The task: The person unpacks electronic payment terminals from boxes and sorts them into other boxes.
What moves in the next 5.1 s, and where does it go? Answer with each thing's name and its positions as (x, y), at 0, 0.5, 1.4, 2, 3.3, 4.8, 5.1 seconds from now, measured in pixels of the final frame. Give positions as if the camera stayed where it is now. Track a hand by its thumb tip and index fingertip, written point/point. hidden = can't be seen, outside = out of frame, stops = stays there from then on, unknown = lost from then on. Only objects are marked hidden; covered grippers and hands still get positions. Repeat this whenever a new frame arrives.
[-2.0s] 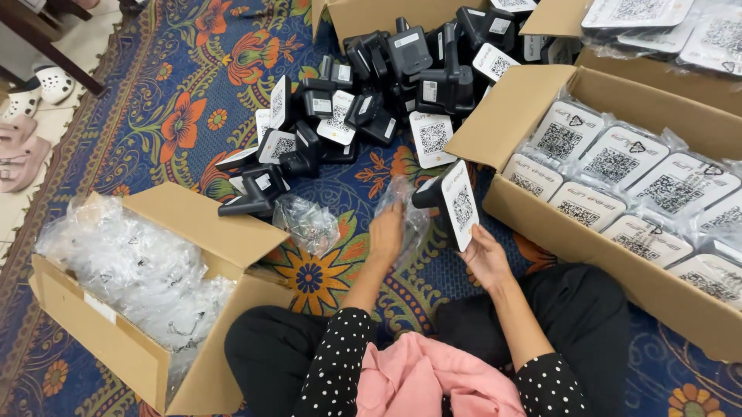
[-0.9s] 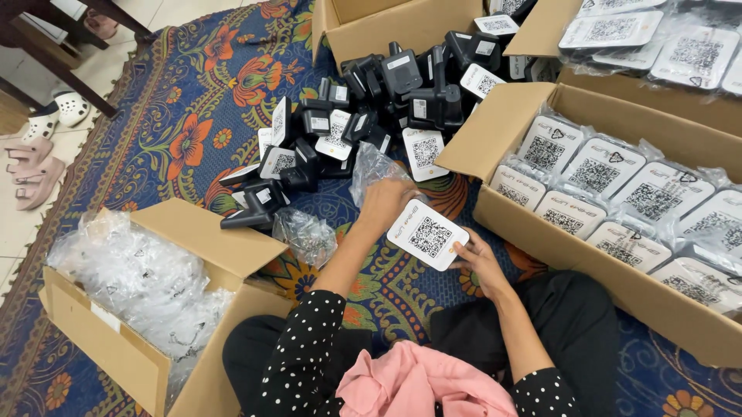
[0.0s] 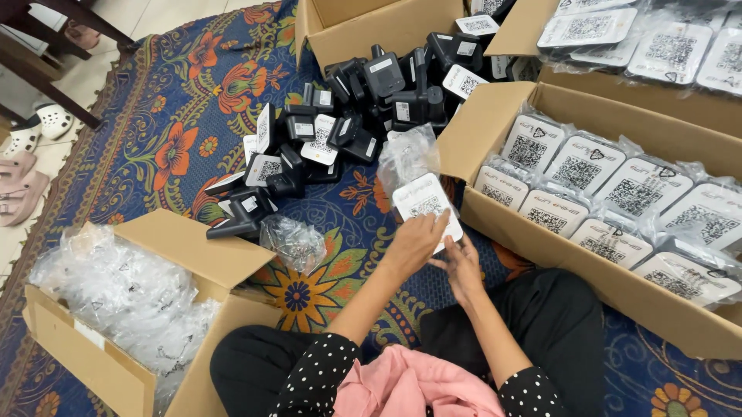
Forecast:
black payment terminal with white QR face: (425, 211) (429, 215) (384, 235) (397, 256) (393, 199) (535, 137) (535, 137)
clear plastic bag: (408, 160) (402, 170) (376, 220) (399, 241) (396, 204) (535, 137) (535, 137)
left hand: (434, 237)/(440, 211) (396, 221)/(397, 210) (439, 259)/(439, 250) (386, 218)/(384, 220) (373, 204)/(376, 200) (431, 148)/(423, 149) (417, 149)/(378, 131)
right hand: (448, 238)/(445, 225) (449, 238)/(442, 229) (429, 259)/(426, 252) (420, 233)/(417, 227) (434, 205)/(447, 190) (459, 155)/(477, 118) (433, 142)/(446, 89)

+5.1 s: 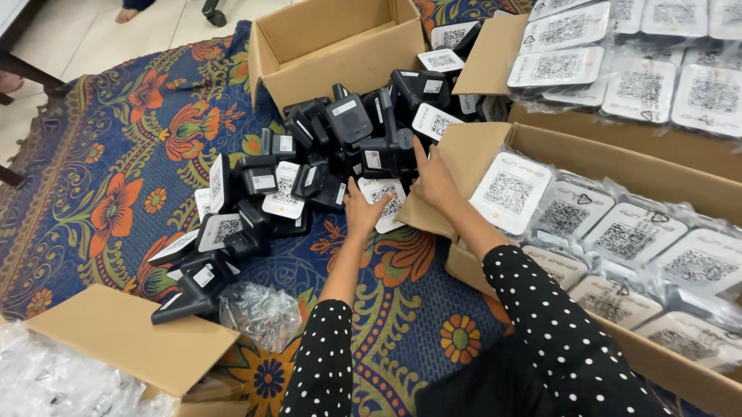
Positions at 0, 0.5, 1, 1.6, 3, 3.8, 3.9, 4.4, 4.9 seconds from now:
black payment terminal with white QR face: hidden hidden hidden (450, 174) (448, 187) (392, 305) (385, 314) (388, 325) (388, 325)
black payment terminal with white QR face: (384, 203) (389, 211) (372, 254) (276, 326) stops
black payment terminal with white QR face: (436, 123) (436, 123) (436, 123) (436, 123) (452, 135) (381, 239) (374, 252) (392, 281) (392, 281)
black payment terminal with white QR face: (383, 158) (384, 162) (380, 174) (389, 216) (309, 292) stops
left hand: (392, 196)/(348, 177) (387, 196)/(362, 168) (356, 242)/(333, 212) (379, 214)/(367, 194) (443, 204)/(421, 159) (375, 317)/(360, 262) (360, 317)/(353, 272) (405, 168)/(421, 133) (406, 145)/(425, 124)
right hand: (408, 188)/(418, 134) (412, 186)/(401, 133) (392, 242)/(375, 194) (460, 214)/(462, 211) (461, 173)/(471, 136) (411, 271)/(392, 222) (400, 275)/(383, 230) (471, 139)/(471, 116) (464, 130)/(462, 128)

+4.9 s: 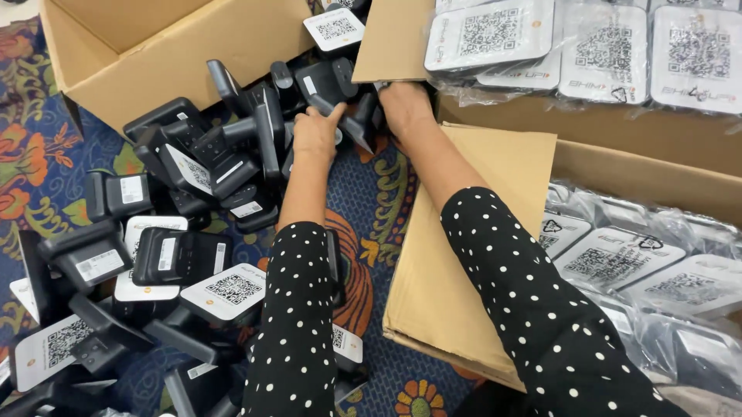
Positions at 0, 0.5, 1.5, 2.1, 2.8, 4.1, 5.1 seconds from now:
clear plastic bag: outside outside outside outside outside (222, 416) outside
black payment terminal with white QR face: (315, 133) (316, 193) (185, 353) (144, 374) stops
black payment terminal with white QR face: (357, 122) (377, 148) (198, 319) (245, 293) stops
long cardboard box of bagged terminals: (603, 272) (603, 272) (603, 272) (632, 289) (564, 243) (578, 247) (578, 247)
left hand: (326, 135)/(344, 102) (324, 184)/(344, 153) (210, 382)/(171, 333) (457, 333)/(399, 259) (209, 415)/(197, 394) outside outside
right hand: (395, 104)/(393, 102) (383, 170)/(380, 169) (217, 368)/(184, 352) (415, 388)/(420, 351) (358, 297)/(368, 283) outside outside

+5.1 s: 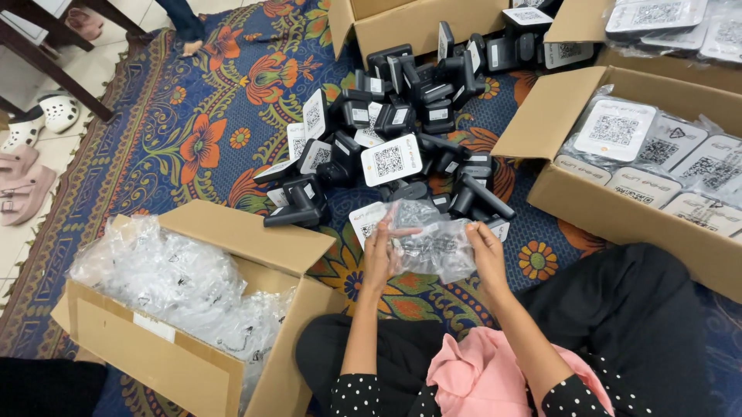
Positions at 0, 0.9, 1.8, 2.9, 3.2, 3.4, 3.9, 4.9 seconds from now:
clear plastic bag: (431, 241) (463, 200) (478, 229) (517, 211) (527, 189) (522, 181) (517, 183) (532, 240)
black payment terminal with white QR face: (496, 231) hidden (507, 253) (564, 232) (547, 230) (553, 231) (529, 206) (534, 253)
left hand: (381, 222)/(398, 205) (448, 242)/(424, 232) (456, 233)/(464, 218) (539, 171)/(536, 167) (553, 183)/(553, 174) (545, 193)/(551, 175) (556, 253)/(583, 231) (522, 218)/(530, 211)
right hand: (471, 228)/(464, 236) (476, 220)/(472, 213) (491, 273)/(512, 246) (580, 250)/(578, 216) (563, 244)/(559, 225) (569, 239)/(564, 224) (556, 229)/(553, 224) (520, 234)/(512, 225)

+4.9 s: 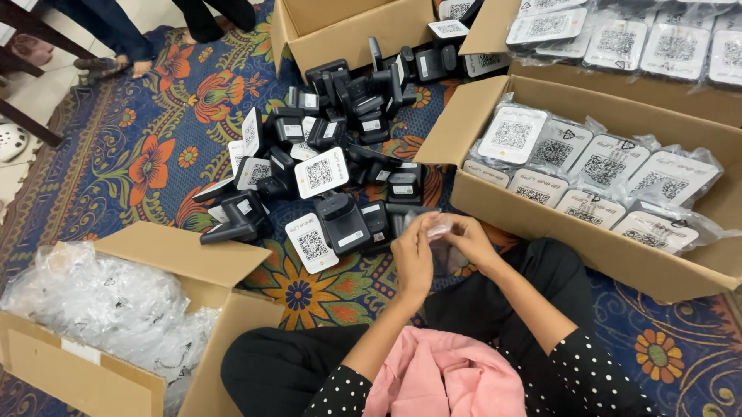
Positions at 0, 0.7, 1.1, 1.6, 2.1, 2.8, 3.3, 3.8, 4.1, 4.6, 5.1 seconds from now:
clear plastic bag: (438, 241) (440, 252) (442, 252) (440, 260) (477, 234) (593, 157) (551, 162) (556, 147) stops
black payment terminal with white QR face: (441, 253) (440, 260) (439, 265) (440, 263) (477, 233) (593, 157) (551, 162) (556, 147) stops
left hand: (425, 221)/(435, 214) (412, 204)/(420, 188) (440, 240)/(436, 232) (448, 232)/(444, 227) (465, 214)/(448, 204) (494, 179)/(517, 142) (493, 168)/(517, 138) (490, 166)/(504, 133) (415, 191)/(414, 158) (225, 276)/(209, 268) (253, 321)/(253, 321)
right hand: (439, 236)/(432, 227) (445, 224)/(444, 204) (456, 249)/(463, 206) (447, 251)/(447, 241) (477, 183)/(493, 167) (604, 160)/(611, 149) (558, 159)/(565, 160) (562, 152)/(607, 125) (438, 188)/(449, 157) (254, 289)/(239, 273) (242, 330)/(229, 320)

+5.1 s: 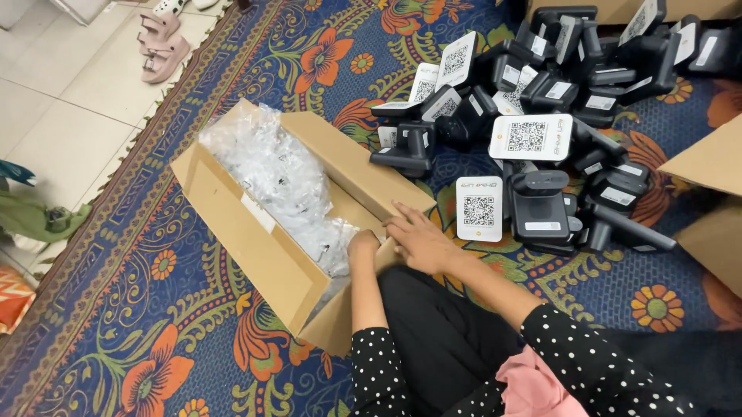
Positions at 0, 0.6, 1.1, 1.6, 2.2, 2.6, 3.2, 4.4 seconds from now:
clear plastic bag: hidden (501, 185) (546, 224) (551, 217) (543, 249) (550, 252) (563, 270) (494, 228)
left hand: (375, 240)/(374, 239) (474, 162)/(487, 153) (523, 200)/(536, 194) (487, 190)/(485, 190) (504, 224)/(509, 216) (480, 184)/(494, 187) (516, 224)/(524, 218) (573, 235)/(550, 219)
right hand: (399, 250)/(391, 235) (524, 231)/(518, 214) (531, 249)/(554, 223) (615, 224)/(589, 219) (568, 261)/(536, 243) (593, 283)/(550, 227) (603, 235)/(533, 225) (542, 269)/(564, 227)

